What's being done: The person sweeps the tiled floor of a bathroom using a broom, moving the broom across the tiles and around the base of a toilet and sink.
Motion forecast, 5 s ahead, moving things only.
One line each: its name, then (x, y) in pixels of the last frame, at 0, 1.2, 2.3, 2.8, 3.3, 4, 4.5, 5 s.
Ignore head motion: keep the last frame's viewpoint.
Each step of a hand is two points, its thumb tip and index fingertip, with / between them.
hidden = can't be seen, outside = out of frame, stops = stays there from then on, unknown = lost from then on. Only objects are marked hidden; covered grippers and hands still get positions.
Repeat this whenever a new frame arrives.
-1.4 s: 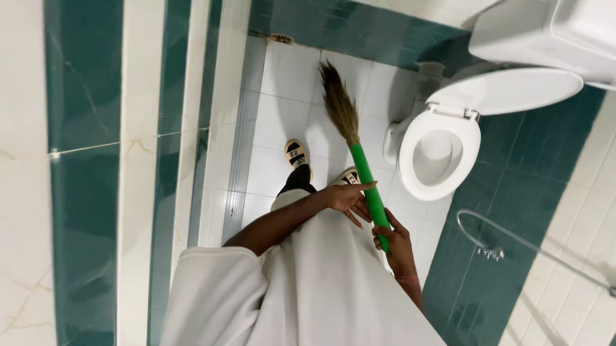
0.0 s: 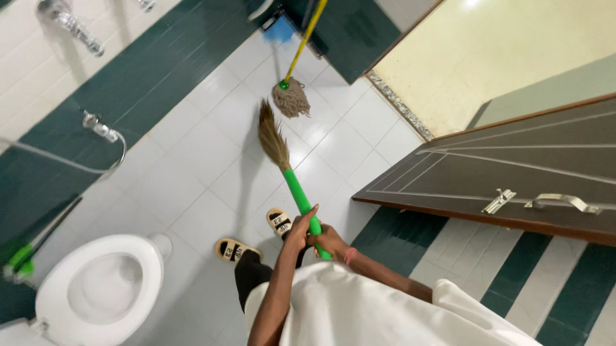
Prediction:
grass broom with green handle: (290, 175) (253, 156) (291, 103) (296, 66) (249, 117) (224, 123) (223, 184) (242, 226)
left hand: (317, 207)/(318, 218) (283, 193)/(284, 197) (320, 121)/(326, 129) (316, 93)/(318, 99) (289, 131)/(296, 125) (265, 143)/(271, 145) (262, 190)/(261, 176) (291, 201)/(295, 201)
right hand: (307, 240)/(308, 235) (269, 216)/(272, 217) (316, 143)/(314, 140) (310, 116)/(312, 109) (293, 143)/(289, 136) (272, 160)/(268, 149) (278, 189)/(273, 179) (307, 218)/(299, 216)

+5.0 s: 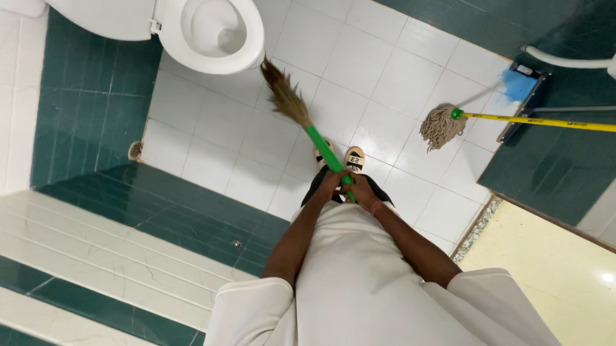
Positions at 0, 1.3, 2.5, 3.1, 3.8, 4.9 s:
grass broom with green handle: (310, 130) (228, 180) (244, 175) (276, 162) (339, 202) (369, 207)
left hand: (349, 168)/(350, 172) (265, 183)/(276, 187) (260, 201)/(270, 203) (295, 217)/(293, 222) (335, 235)/(331, 240) (341, 235)/(332, 233)
right hand: (340, 190)/(338, 181) (264, 206)/(262, 202) (249, 224)/(254, 210) (279, 236)/(290, 215) (317, 244)/(321, 241) (319, 239)/(327, 235)

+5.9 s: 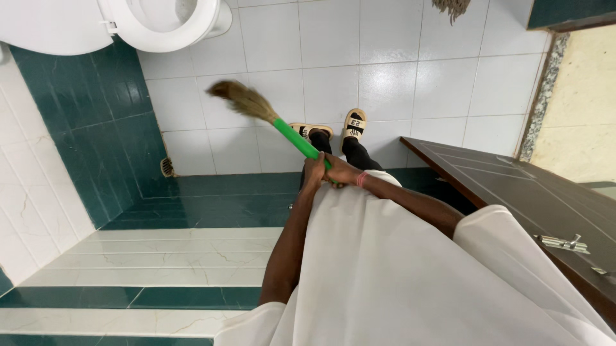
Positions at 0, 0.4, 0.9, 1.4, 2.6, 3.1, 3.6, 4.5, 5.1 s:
grass broom with green handle: (276, 121) (344, 90) (261, 123) (182, 149) (174, 155) (249, 128) (288, 79) (269, 118) (226, 145)
left hand: (322, 150)/(322, 156) (354, 139)/(349, 146) (292, 148)/(302, 157) (229, 158)/(241, 158) (184, 110)/(203, 105) (217, 73)/(214, 56) (245, 64)/(237, 54) (214, 81)/(222, 77) (211, 100)/(213, 103)
right hand: (325, 176)/(318, 161) (332, 164)/(344, 148) (285, 179)/(290, 157) (235, 187)/(229, 163) (195, 100)/(193, 110) (210, 48)/(222, 66) (254, 34)/(256, 37) (204, 66)/(215, 74) (221, 97)/(225, 101)

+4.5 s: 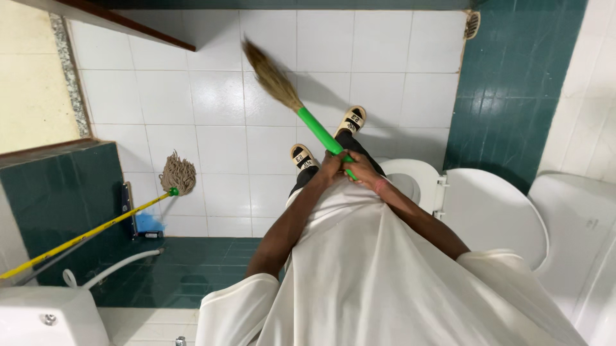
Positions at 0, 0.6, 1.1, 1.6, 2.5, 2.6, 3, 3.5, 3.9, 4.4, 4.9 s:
grass broom with green handle: (301, 111) (354, 84) (292, 117) (233, 150) (325, 117) (310, 125) (352, 121) (450, 77) (397, 63) (377, 48) (451, 37)
left hand: (345, 150)/(341, 150) (354, 133)/(356, 129) (346, 170)/(334, 162) (269, 169)/(270, 167) (358, 187)/(353, 178) (361, 177)/(357, 182) (375, 166)/(369, 170) (433, 137)/(426, 135) (448, 125)/(429, 128) (399, 90)/(392, 97) (448, 93)/(433, 96)
right hand: (346, 166)/(342, 156) (345, 134)/(344, 129) (334, 170)/(328, 157) (261, 175)/(258, 175) (347, 184)/(345, 168) (345, 181)/(340, 172) (358, 166)/(353, 170) (427, 132)/(425, 129) (437, 116)/(423, 117) (381, 96)/(375, 97) (430, 95)/(425, 94)

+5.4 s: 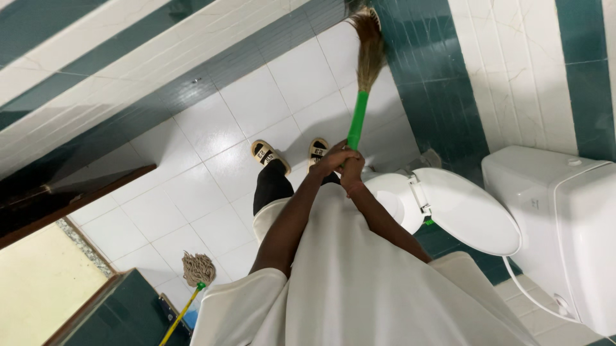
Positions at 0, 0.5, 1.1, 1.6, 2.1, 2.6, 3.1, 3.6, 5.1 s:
grass broom with green handle: (363, 93) (341, 146) (349, 85) (377, 37) (381, 84) (356, 77) (389, 69) (417, 139) (382, 149)
left hand: (357, 154)/(348, 138) (349, 184)/(338, 181) (350, 110)/(339, 118) (386, 97)/(364, 97) (422, 138)/(381, 133) (399, 122)/(368, 116) (404, 130)/(380, 122) (416, 157)/(398, 161) (369, 167)/(354, 165)
right hand: (347, 146)/(343, 144) (322, 189)/(323, 176) (339, 107)/(331, 107) (359, 105)/(358, 102) (392, 133)/(379, 131) (371, 131)/(368, 123) (387, 127)/(380, 133) (401, 154)/(390, 153) (358, 158)/(354, 156)

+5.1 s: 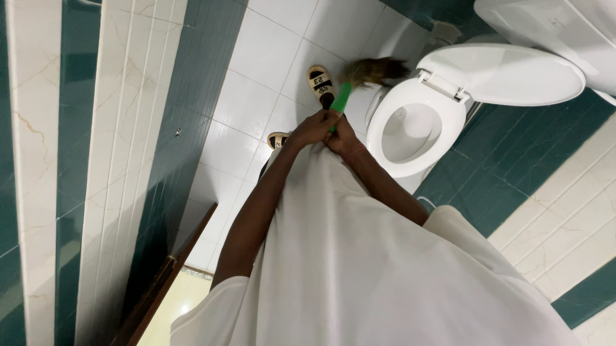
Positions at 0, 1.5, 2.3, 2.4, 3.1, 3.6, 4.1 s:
grass broom with green handle: (346, 85) (341, 70) (292, 39) (292, 49) (301, 20) (310, 3) (299, 58)
left hand: (339, 116)/(331, 119) (363, 99)/(351, 113) (328, 105)/(323, 96) (337, 117)/(338, 110) (348, 73)/(335, 69) (356, 69)/(351, 64) (362, 99)/(375, 101)
right hand: (331, 109)/(326, 110) (333, 95)/(327, 98) (352, 122)/(340, 116) (366, 122)/(352, 118) (332, 65)/(333, 70) (345, 68)/(346, 75) (377, 105)/(377, 107)

